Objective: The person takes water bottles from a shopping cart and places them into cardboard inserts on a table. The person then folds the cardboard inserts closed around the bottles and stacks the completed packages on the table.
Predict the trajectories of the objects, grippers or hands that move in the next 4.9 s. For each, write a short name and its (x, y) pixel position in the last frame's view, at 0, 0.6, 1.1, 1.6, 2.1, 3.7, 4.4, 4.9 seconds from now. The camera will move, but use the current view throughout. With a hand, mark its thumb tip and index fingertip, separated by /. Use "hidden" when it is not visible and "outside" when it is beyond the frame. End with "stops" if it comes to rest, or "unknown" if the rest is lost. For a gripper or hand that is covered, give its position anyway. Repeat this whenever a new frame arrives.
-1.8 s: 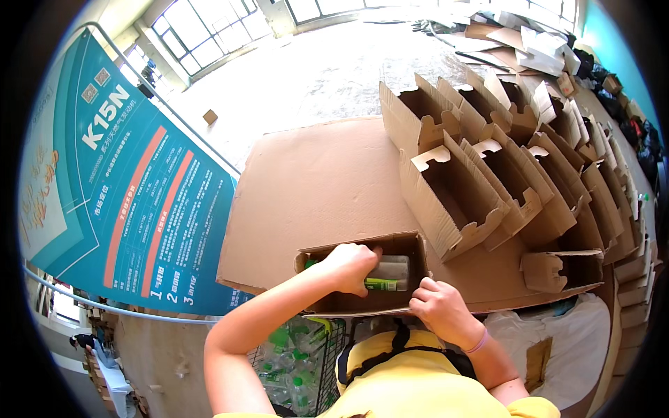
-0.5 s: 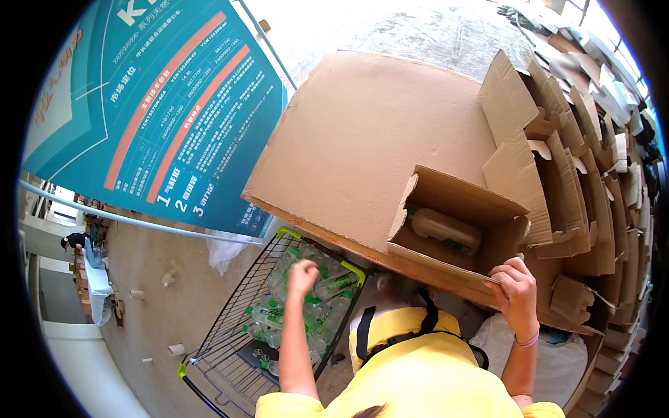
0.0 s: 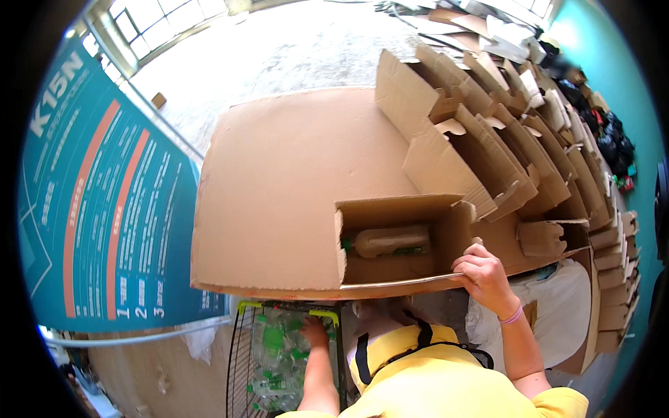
brown cardboard box: (402, 242) (414, 240) (435, 241) (446, 229) (435, 233) (409, 242) (410, 239) (416, 239)
clear bottle with green cap: hidden (258, 352) (421, 228) (394, 255) (392, 262) hidden hidden hidden
left hand: (321, 328)/(310, 317) (263, 359)/(245, 344) (415, 261)/(408, 220) (388, 279)/(386, 260) (386, 281)/(387, 270) (354, 249)/(337, 227) (364, 250)/(355, 234) (377, 268)/(379, 230)
right hand: (454, 279)/(459, 273) (451, 277)/(455, 276) (450, 282)/(451, 279) (445, 284)/(448, 282) (447, 286)/(447, 283) (438, 247)/(450, 218) (433, 241)/(428, 228) (442, 245)/(438, 228)

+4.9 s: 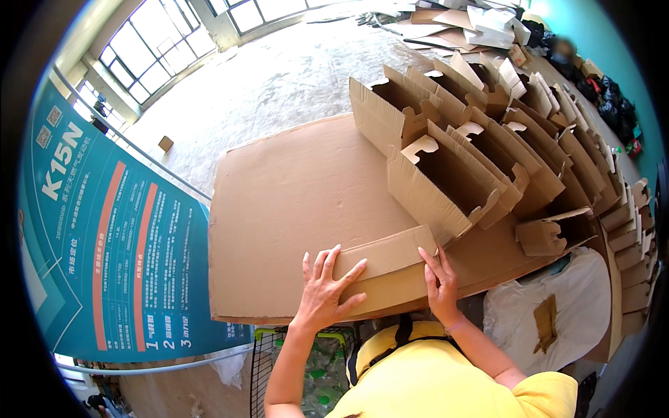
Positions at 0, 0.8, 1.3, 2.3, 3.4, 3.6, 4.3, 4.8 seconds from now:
brown cardboard box: (385, 270) (372, 259) (332, 250) (218, 201) (215, 166) stops
brown cardboard box: (443, 183) (443, 183) (443, 183) (443, 183) (443, 183) (443, 183) (399, 266) (410, 270)
left hand: (364, 294)/(362, 260) (382, 320)/(368, 279) (361, 299)/(334, 272) (237, 219)/(214, 201) (257, 211)/(238, 195) (301, 256)/(287, 239) (301, 375)/(296, 372) (304, 373)/(286, 367)
right hand: (426, 265)/(420, 250) (428, 222)/(416, 213) (367, 240)/(358, 237) (301, 271)/(292, 248) (392, 288)/(381, 263) (432, 239)/(433, 202) (450, 288)/(448, 286) (467, 284)/(461, 281)

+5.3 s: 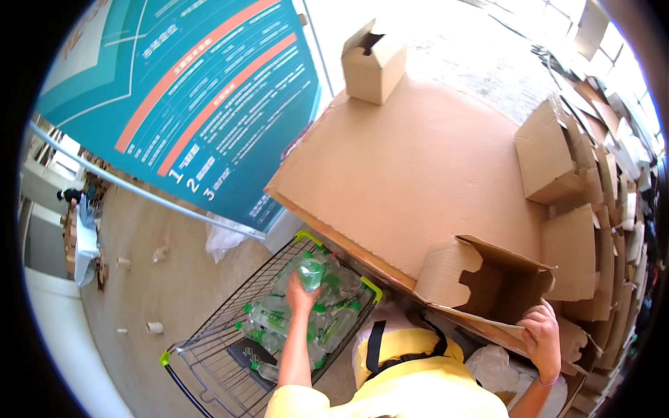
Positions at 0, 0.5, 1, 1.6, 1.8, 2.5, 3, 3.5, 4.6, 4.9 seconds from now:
brown cardboard box: (488, 287) (489, 287) (474, 276) (487, 273) (485, 276) (485, 273) (487, 273) (497, 279) stops
clear bottle with wide green label: (309, 274) (488, 294) (467, 274) (478, 272) stops
clear bottle with green cap: hidden hidden hidden hidden hidden hidden (302, 287) (486, 255) (452, 287) (452, 286)
left hand: (319, 290)/(300, 272) (482, 326)/(496, 264) (443, 278)/(453, 265) (470, 252)/(470, 236) (314, 277)/(309, 270) (340, 271)/(342, 265) (297, 306)/(296, 299) (487, 300)/(492, 236) (434, 297)/(440, 283) (436, 292)/(440, 283)
right hand: (520, 332)/(519, 327) (510, 331)/(512, 331) (498, 332)/(501, 331) (514, 325)/(516, 323) (518, 320)/(518, 317) (517, 327)/(518, 325) (511, 324)/(514, 324) (506, 323)/(509, 325) (496, 322)/(499, 325) (494, 323)/(502, 324)

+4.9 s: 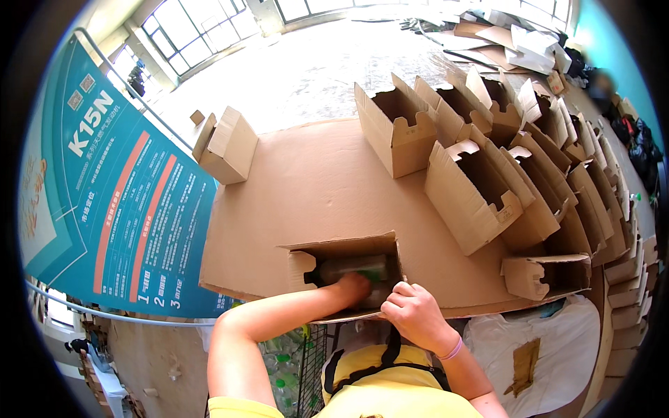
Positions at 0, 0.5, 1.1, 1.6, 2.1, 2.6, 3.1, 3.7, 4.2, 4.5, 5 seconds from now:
brown cardboard box: (345, 275) (341, 275) (344, 276) (358, 278) (324, 254) (285, 229) (264, 176) (261, 138) stops
clear bottle with green cap: (366, 294) (347, 296) hidden hidden hidden hidden hidden hidden hidden hidden hidden
left hand: (353, 305)/(355, 296) (313, 296)/(307, 271) (309, 274)/(294, 248) (335, 307)/(337, 265) (332, 313)/(316, 279) (308, 266)/(286, 245) (279, 194)/(261, 181) (270, 148)/(255, 138) (285, 181)/(272, 162) (283, 257)/(275, 241) (254, 342)/(253, 337)
right hand: (383, 315)/(392, 313) (391, 310)/(406, 280) (398, 274)/(410, 254) (409, 295)/(417, 282) (363, 227)/(372, 217) (311, 243)/(321, 227) (328, 281)/(323, 259) (369, 304)/(365, 280) (359, 299)/(356, 277) (394, 266)/(397, 232) (472, 213)/(489, 173)

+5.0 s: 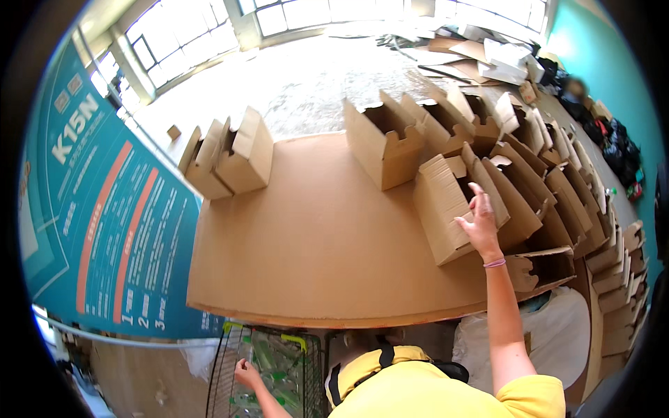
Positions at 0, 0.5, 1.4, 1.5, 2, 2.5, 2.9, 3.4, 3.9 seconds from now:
brown cardboard box: (458, 206) (401, 237) (341, 288) (345, 289) (356, 287) (358, 288) (363, 293) (363, 281) (357, 286)
clear bottle with green cap: hidden (313, 380) (307, 376) (298, 374) (204, 333) (370, 288) (370, 289) (365, 280) (365, 280)
left hand: (246, 361)/(244, 356) (310, 376)/(300, 371) (317, 384)/(301, 378) (308, 380)/(297, 377) (220, 352)/(197, 309) (355, 312)/(358, 274) (351, 299)/(357, 288) (328, 285)/(323, 262) (283, 383)/(275, 387)
right hand: (460, 220)/(475, 182) (432, 267)/(436, 264) (389, 319)/(387, 300) (389, 317)/(390, 299) (392, 326)/(402, 315) (400, 323)/(409, 317) (391, 331)/(398, 330) (395, 322)/(408, 317) (410, 310)/(419, 303)

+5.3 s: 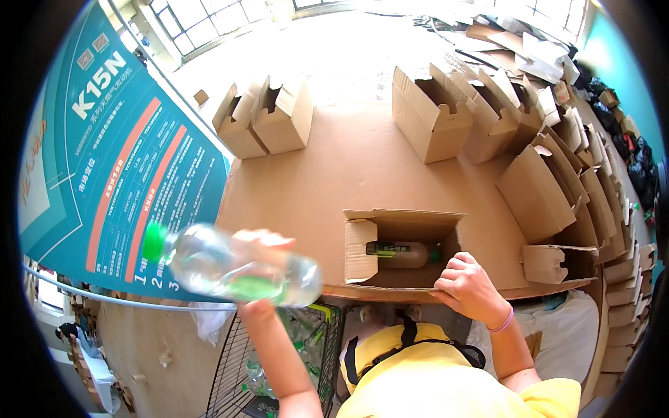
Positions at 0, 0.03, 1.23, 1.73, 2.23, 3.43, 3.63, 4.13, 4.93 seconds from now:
brown cardboard box: (402, 250) (406, 249) (411, 252) (412, 252) (403, 252) (381, 230) (349, 222) (339, 176) (324, 106)
clear bottle with green cap: (235, 266) (257, 249) (410, 277) (415, 275) hidden hidden hidden hidden hidden
left hand: (258, 312)/(245, 246) (294, 299)/(278, 224) (390, 283)/(390, 279) (399, 265)/(396, 233) (363, 242)/(344, 213) (378, 287)/(371, 247) (382, 273)/(359, 242) (366, 211)/(344, 188) (343, 114)/(326, 104)
right hand: (434, 293)/(444, 292) (437, 293)/(447, 291) (438, 298)/(443, 297) (450, 287)/(460, 266) (444, 262)/(463, 237) (426, 213)/(425, 209) (381, 188)/(384, 177) (374, 194)/(372, 181) (410, 280)/(411, 256)

